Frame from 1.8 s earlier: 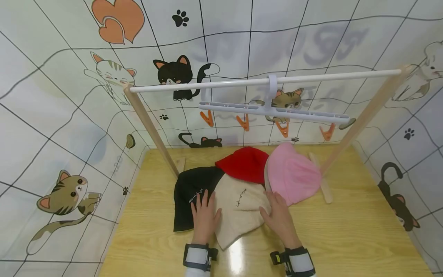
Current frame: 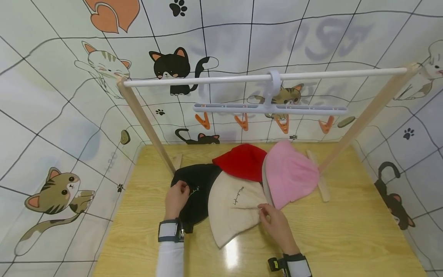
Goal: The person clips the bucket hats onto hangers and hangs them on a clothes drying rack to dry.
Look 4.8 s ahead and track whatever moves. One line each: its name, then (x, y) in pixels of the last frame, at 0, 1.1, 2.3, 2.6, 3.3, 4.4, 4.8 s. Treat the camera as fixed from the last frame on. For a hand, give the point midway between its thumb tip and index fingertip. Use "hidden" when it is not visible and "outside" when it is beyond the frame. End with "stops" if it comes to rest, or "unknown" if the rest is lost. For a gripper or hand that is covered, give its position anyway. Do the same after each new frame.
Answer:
black bucket hat: (196, 189) (196, 189) (192, 194) (193, 194) (192, 185) (182, 172) (185, 171)
left hand: (189, 187) (173, 184) (178, 175) (181, 174) (180, 167) (173, 159) (174, 157)
right hand: (262, 210) (257, 215) (254, 220) (254, 220) (252, 221) (248, 217) (244, 205)

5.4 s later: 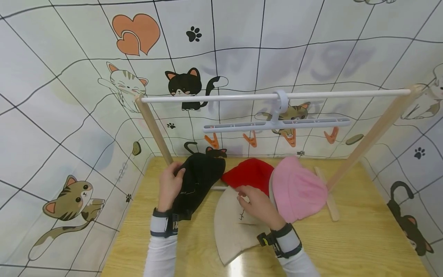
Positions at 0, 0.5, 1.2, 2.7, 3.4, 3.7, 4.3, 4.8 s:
white hanger with orange clips: (276, 125) (276, 125) (276, 125) (269, 124) (255, 126) (252, 129) (248, 126) (245, 126)
left hand: (186, 167) (188, 167) (190, 166) (192, 165) (191, 162) (191, 161) stops
right hand: (239, 196) (231, 175) (220, 139) (205, 132) (195, 136) (193, 137) (194, 140) (193, 141)

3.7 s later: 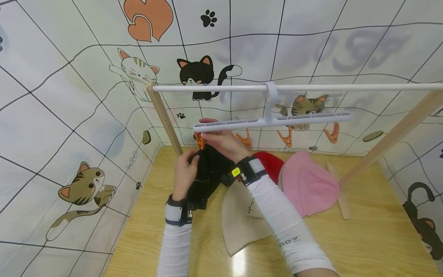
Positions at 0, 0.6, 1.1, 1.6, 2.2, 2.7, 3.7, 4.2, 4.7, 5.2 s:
black bucket hat: (208, 172) (206, 174) (206, 174) (206, 173) (206, 166) (203, 163) (204, 164) (205, 164) (206, 165) (204, 167)
white hanger with orange clips: (269, 122) (265, 120) (264, 120) (266, 117) (258, 109) stops
left hand: (201, 153) (199, 150) (199, 151) (199, 151) (195, 149) (193, 148) (192, 150) (192, 152) (191, 156) (190, 169)
right hand: (204, 129) (205, 132) (204, 133) (210, 135) (229, 160) (237, 173) (256, 187) (264, 193) (271, 199) (281, 203)

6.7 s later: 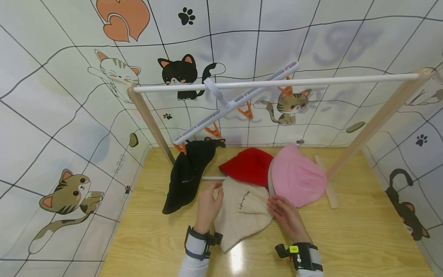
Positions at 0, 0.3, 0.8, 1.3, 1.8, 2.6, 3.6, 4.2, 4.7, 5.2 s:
beige bucket hat: (240, 210) (240, 210) (240, 210) (240, 210) (238, 208) (232, 204) (223, 195) (215, 189) (207, 186) (205, 184)
left hand: (225, 186) (244, 196) (258, 213) (263, 221) (261, 219) (252, 215) (227, 201) (212, 186) (201, 176) (197, 172)
right hand: (278, 200) (280, 201) (282, 202) (282, 203) (283, 205) (283, 205) (282, 205) (278, 201) (274, 199) (270, 196)

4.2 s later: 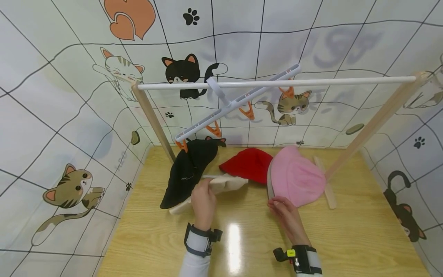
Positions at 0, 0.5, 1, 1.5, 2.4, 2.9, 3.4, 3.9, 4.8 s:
beige bucket hat: (216, 185) (208, 182) (206, 180) (205, 175) (208, 171) (207, 170) (209, 170) (209, 172) (212, 167)
left hand: (213, 184) (202, 174) (198, 169) (195, 165) (199, 159) (199, 158) (201, 159) (205, 160) (206, 154)
right hand: (277, 200) (273, 198) (269, 196) (265, 194) (242, 156) (230, 139) (218, 126) (215, 123) (213, 122)

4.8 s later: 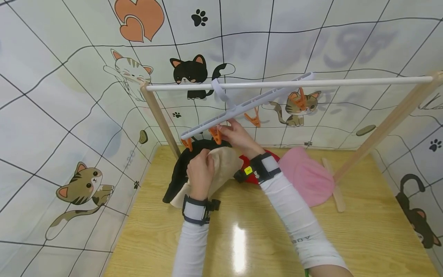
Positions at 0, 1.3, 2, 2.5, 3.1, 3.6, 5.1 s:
beige bucket hat: (218, 168) (221, 167) (223, 165) (222, 164) (224, 160) (226, 163) (222, 164)
left hand: (212, 154) (214, 146) (217, 143) (215, 144) (216, 145) (220, 146) (258, 183)
right hand: (220, 122) (218, 124) (219, 124) (228, 133) (248, 167) (259, 179) (296, 185)

